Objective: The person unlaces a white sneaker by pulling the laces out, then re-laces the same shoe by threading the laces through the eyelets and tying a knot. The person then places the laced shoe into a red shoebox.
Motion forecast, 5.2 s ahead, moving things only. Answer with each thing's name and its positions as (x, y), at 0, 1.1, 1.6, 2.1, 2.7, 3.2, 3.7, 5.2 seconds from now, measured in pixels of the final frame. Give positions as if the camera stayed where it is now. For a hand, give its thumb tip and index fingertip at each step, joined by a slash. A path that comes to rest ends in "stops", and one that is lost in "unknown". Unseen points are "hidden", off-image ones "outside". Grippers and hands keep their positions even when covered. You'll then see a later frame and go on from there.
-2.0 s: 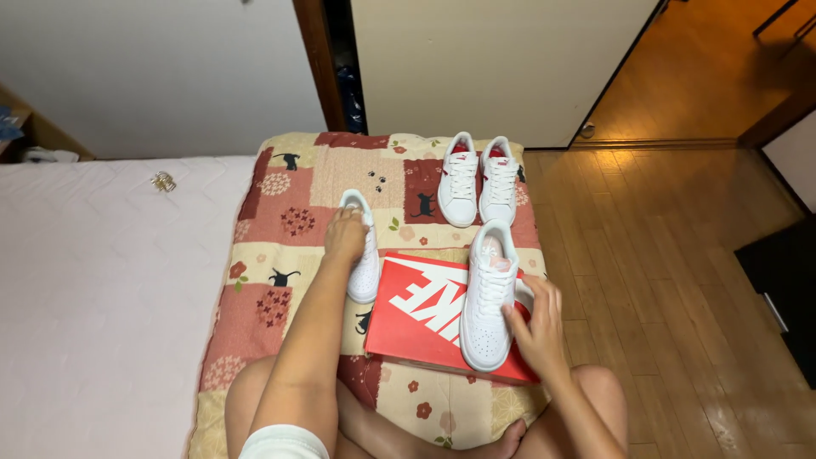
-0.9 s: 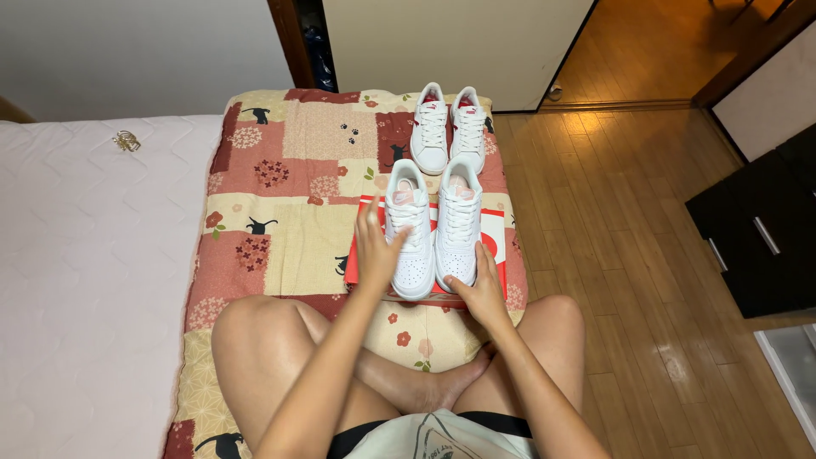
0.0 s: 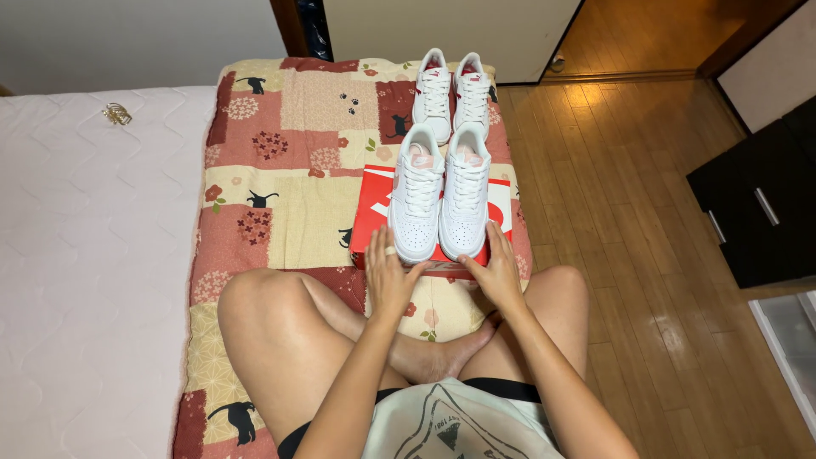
white sneaker with pink swoosh: (416, 194) (416, 194) (416, 194) (416, 194) (416, 194) (443, 182) (591, 166) (386, 213)
white sneaker with pink swoosh: (464, 193) (464, 193) (464, 193) (464, 193) (452, 180) (489, 193) (635, 205) (426, 195)
red Nike shoebox: (433, 222) (433, 222) (433, 222) (433, 222) (433, 222) (432, 226) (428, 213) (358, 221)
left hand: (428, 263)/(385, 230) (422, 260)/(383, 235) (414, 260)/(382, 237) (414, 256)/(384, 237) (394, 247)/(383, 236) (388, 198)/(384, 185) (453, 156)/(435, 174) (308, 235)/(307, 230)
right hand: (461, 258)/(491, 222) (473, 264)/(487, 235) (474, 263)/(487, 234) (470, 263)/(485, 235) (444, 171)/(451, 137) (457, 157)/(472, 163) (624, 147)/(628, 166) (386, 208)/(391, 194)

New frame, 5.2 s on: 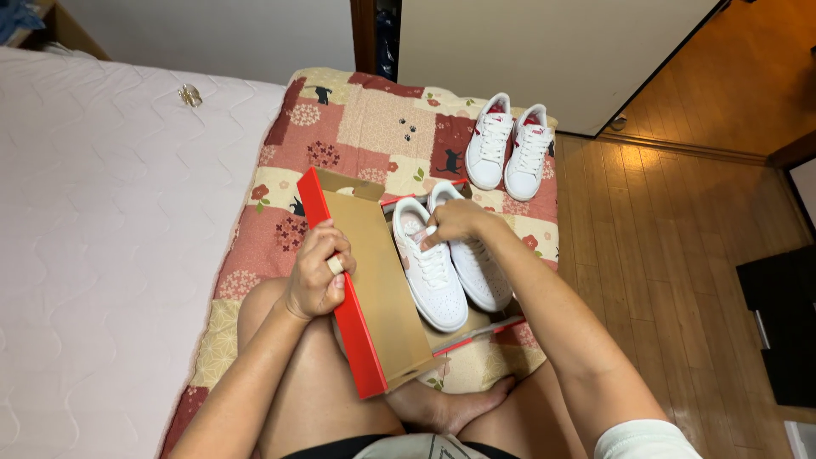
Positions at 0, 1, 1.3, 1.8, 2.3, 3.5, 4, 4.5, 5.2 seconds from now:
white sneaker with pink swoosh: (428, 265) (426, 277) (426, 277) (425, 283) (435, 277) (422, 230) (416, 231) (415, 232) (445, 237)
white sneaker with pink swoosh: (472, 252) (465, 258) (462, 255) (470, 253) (470, 253) (457, 256) (461, 259) (490, 227) (505, 245)
red Nike shoebox: (405, 283) (405, 284) (408, 282) (402, 288) (398, 289) (421, 261) stops
left hand: (348, 278)/(347, 271) (346, 269)/(350, 264) (357, 263)/(362, 259) (352, 271)/(346, 269) (356, 306)/(359, 291) (428, 274)/(387, 241) (419, 272)/(380, 242) (418, 270)/(378, 242) (435, 272)/(411, 246)
right hand: (426, 253)/(433, 238) (447, 246)/(468, 219) (448, 254)/(470, 229) (425, 277)/(420, 244) (416, 264)/(429, 250) (451, 249)/(461, 222) (462, 251)/(454, 204) (499, 213)/(489, 197) (482, 253)/(504, 233)

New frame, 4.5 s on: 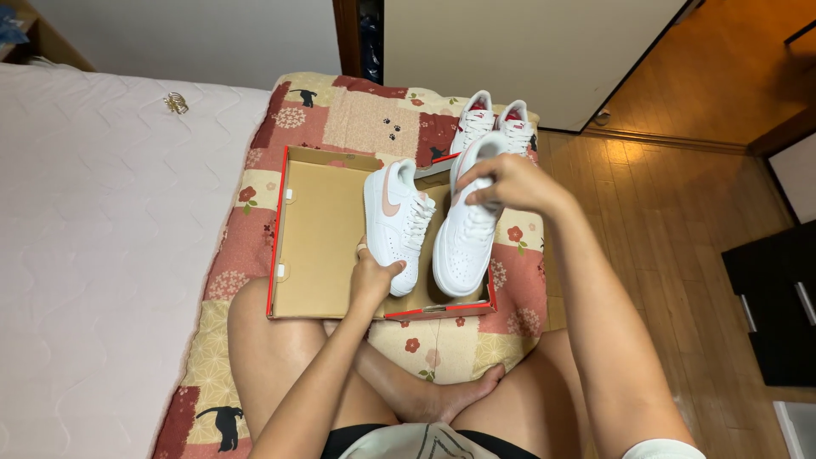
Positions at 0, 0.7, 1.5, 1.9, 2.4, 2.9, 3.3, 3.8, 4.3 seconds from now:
white sneaker with pink swoosh: (396, 224) (428, 229) (424, 232) (426, 236) (420, 241) hidden hidden hidden hidden
white sneaker with pink swoosh: (468, 217) (484, 235) (467, 240) (467, 255) (461, 256) hidden hidden hidden hidden
red Nike shoebox: (380, 240) (380, 240) (380, 240) (380, 240) (402, 240) (451, 241) (453, 242) (445, 260) (445, 260)
pair of white sneakers with red lining: (493, 125) (493, 125) (493, 125) (493, 125) (493, 125) (493, 125) (493, 125) (510, 139) (515, 60)
left hand: (402, 262)/(363, 236) (420, 265)/(396, 240) (418, 271)/(414, 237) (426, 275)/(420, 235) (298, 232)/(309, 228) (456, 317)/(486, 295) (448, 315)/(479, 300) (453, 334)/(467, 316) (443, 272)/(464, 260)
right hand: (478, 203)/(468, 188) (464, 244)/(484, 224) (448, 281)/(463, 233) (450, 279)/(449, 250) (479, 285)/(495, 264) (490, 284)/(493, 271) (516, 208)/(524, 195) (501, 157)/(523, 140) (524, 79)/(541, 75)

